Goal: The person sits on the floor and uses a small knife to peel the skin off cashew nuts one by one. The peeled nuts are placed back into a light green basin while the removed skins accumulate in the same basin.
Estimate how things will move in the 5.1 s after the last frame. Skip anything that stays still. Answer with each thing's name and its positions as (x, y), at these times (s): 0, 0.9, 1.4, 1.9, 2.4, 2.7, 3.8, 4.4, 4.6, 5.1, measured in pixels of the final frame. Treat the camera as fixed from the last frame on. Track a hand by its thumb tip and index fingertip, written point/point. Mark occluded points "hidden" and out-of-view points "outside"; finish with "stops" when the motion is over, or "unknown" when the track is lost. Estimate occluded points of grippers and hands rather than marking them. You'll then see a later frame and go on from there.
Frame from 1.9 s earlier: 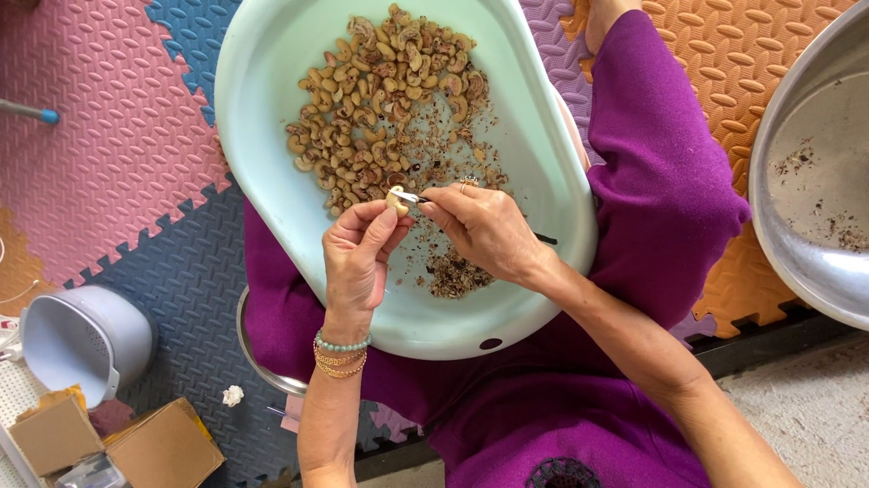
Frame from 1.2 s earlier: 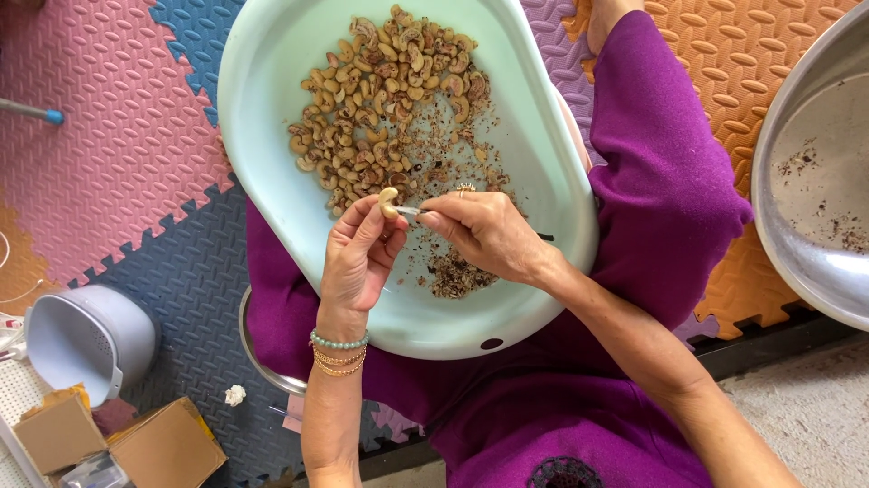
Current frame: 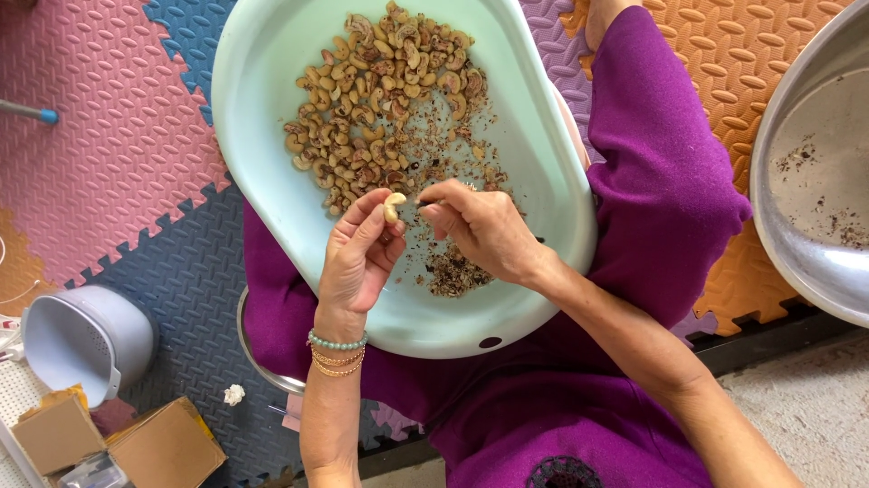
cashew nut: (392, 206) (392, 209) (393, 208) (393, 211) (390, 206) (389, 206) (160, 349) hidden hidden hidden
left hand: (379, 209)/(387, 195) (382, 216)/(389, 198) (380, 214)/(389, 197) (381, 217)/(390, 199) (379, 212)/(385, 195) (381, 214)/(384, 196) (159, 357)/(144, 349) (329, 142)/(336, 121) (376, 115)/(377, 91) (376, 119)/(373, 108)
right hand: (430, 209)/(415, 198) (431, 211)/(417, 202) (425, 210)/(415, 200) (427, 211)/(417, 217) (428, 212)/(416, 205) (424, 212)/(416, 206) (440, 196)/(430, 178) (444, 196)/(433, 185) (447, 197)/(435, 185) (449, 188)/(437, 176)

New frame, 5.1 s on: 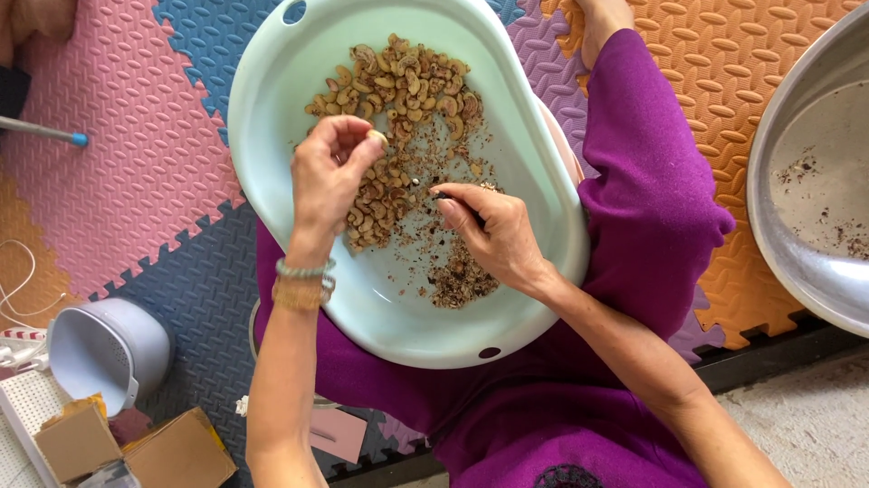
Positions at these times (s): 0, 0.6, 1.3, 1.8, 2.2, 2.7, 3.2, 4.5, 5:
small black-handled knife: (472, 217) (460, 214) (455, 224) (470, 225) (468, 226) (469, 221) (461, 207) (456, 224) (465, 227)
cashew nut: (376, 137) (417, 210) (396, 199) (405, 200) (402, 198) (399, 194) (409, 203) (405, 214) (397, 216)
left hand: (376, 138)/(373, 128) (405, 214)/(404, 209) (384, 205)/(389, 197) (396, 210)/(401, 199) (393, 207)/(398, 199) (392, 209)/(394, 202) (397, 210)/(400, 199) (401, 221)/(400, 197) (392, 226)/(389, 199)
right hand: (443, 201)/(432, 190) (432, 212)/(428, 205) (427, 218)/(423, 217) (432, 216)/(421, 208) (426, 221)/(418, 209) (427, 214)/(418, 202) (428, 201)/(422, 188) (430, 218)/(420, 196) (426, 223)/(412, 215)

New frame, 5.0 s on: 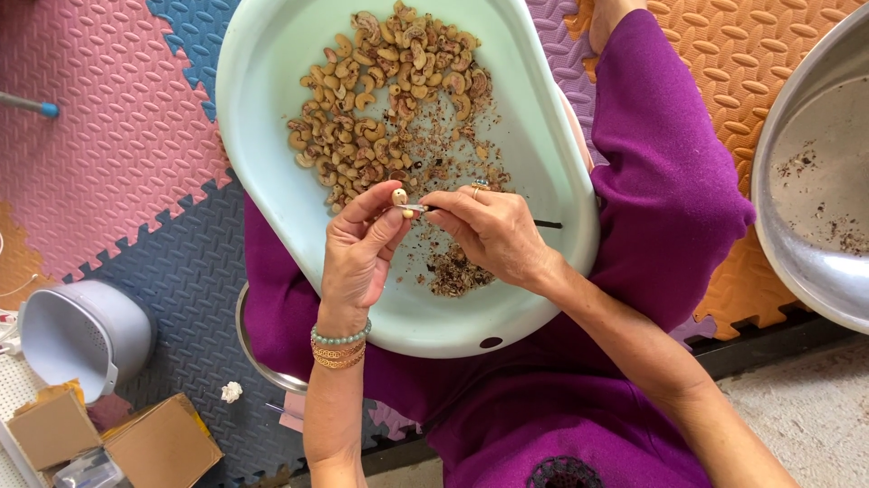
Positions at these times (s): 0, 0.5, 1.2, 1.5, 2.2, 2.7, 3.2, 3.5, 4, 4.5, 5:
small black-handled knife: (477, 216) (481, 214) (471, 212) (480, 204) (476, 206) (481, 206) (467, 196) (472, 197) (468, 203) (474, 221) (473, 219)
cashew nut: (402, 202) (398, 205) (388, 230) (214, 322) hidden hidden hidden hidden hidden hidden hidden
cashew nut: hidden hidden hidden hidden hidden hidden (419, 204) (425, 209) (423, 209) (400, 203) (399, 204)
left hand: (396, 212)/(393, 183) (393, 214)/(389, 190) (380, 241)/(383, 213) (217, 335)/(201, 316) (315, 116)/(320, 103) (326, 91)/(320, 82) (420, 213)/(423, 201) (422, 216)/(424, 198) (421, 220)/(421, 193) (403, 220)/(396, 188) (403, 221)/(393, 187)
right hand: (435, 210)/(420, 201) (431, 209)/(419, 197) (433, 207)/(422, 195) (448, 195)/(440, 181) (447, 195)/(439, 184) (450, 194)/(441, 181) (433, 195)/(423, 177) (433, 192)/(429, 193) (431, 202)/(429, 191) (435, 215)/(420, 210) (430, 215)/(420, 208)

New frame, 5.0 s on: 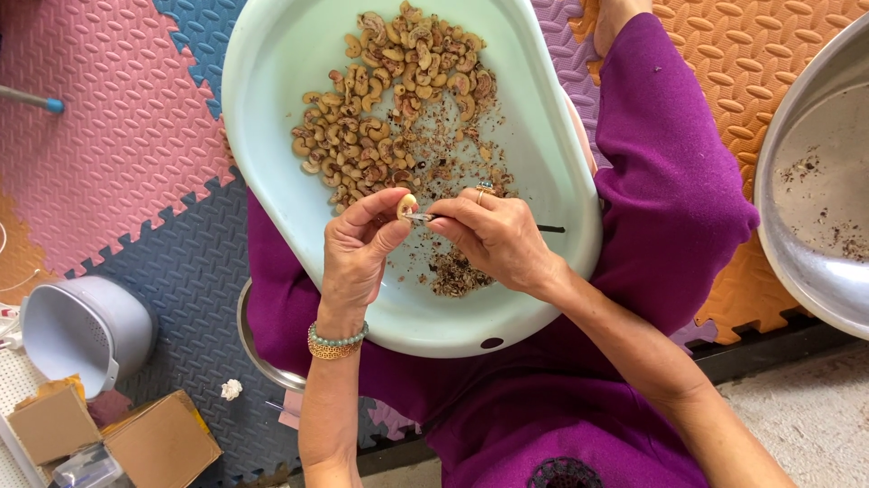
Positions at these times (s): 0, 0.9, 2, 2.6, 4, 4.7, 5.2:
small black-handled knife: (481, 222) (480, 214) (484, 220) (484, 214) (476, 204) (485, 196) (481, 183)
cashew nut: (406, 206) (403, 196) (404, 201) (403, 198) (178, 348) hidden hidden
left hand: (410, 224)/(400, 189) (404, 211)/(403, 186) (398, 213)/(409, 189) (394, 207)/(409, 188) (175, 352)/(170, 340) (394, 94)/(375, 79) (387, 137)/(394, 119)
right hand: (437, 218)/(427, 211) (450, 205)/(435, 197) (435, 217)/(427, 205) (437, 208)/(430, 197) (466, 182)/(444, 207) (473, 174)/(450, 193) (473, 164)/(449, 163)

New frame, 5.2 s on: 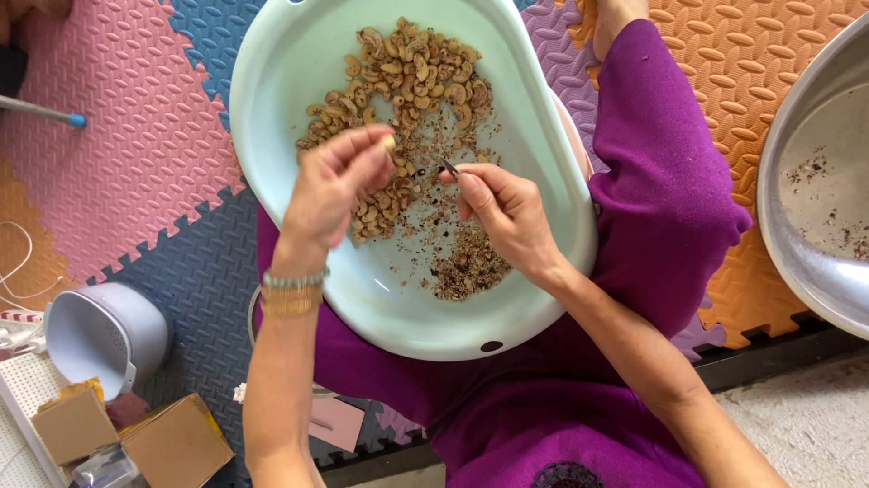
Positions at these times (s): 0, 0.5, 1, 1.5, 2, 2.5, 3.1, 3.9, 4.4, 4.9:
small black-handled knife: (474, 194) (469, 218) stops
cashew nut: (387, 142) (411, 201) (402, 199) stops
left hand: (383, 151)/(390, 133) (415, 217)/(413, 185) (422, 213)/(406, 182) (418, 212)/(392, 187) (417, 215)/(392, 190) (407, 212)/(397, 189) (392, 208)/(388, 184) (379, 200)/(386, 185) stops
right hand: (466, 176)/(443, 176) (441, 208)/(423, 190) (442, 212)/(424, 197) (432, 212)/(420, 198) stops

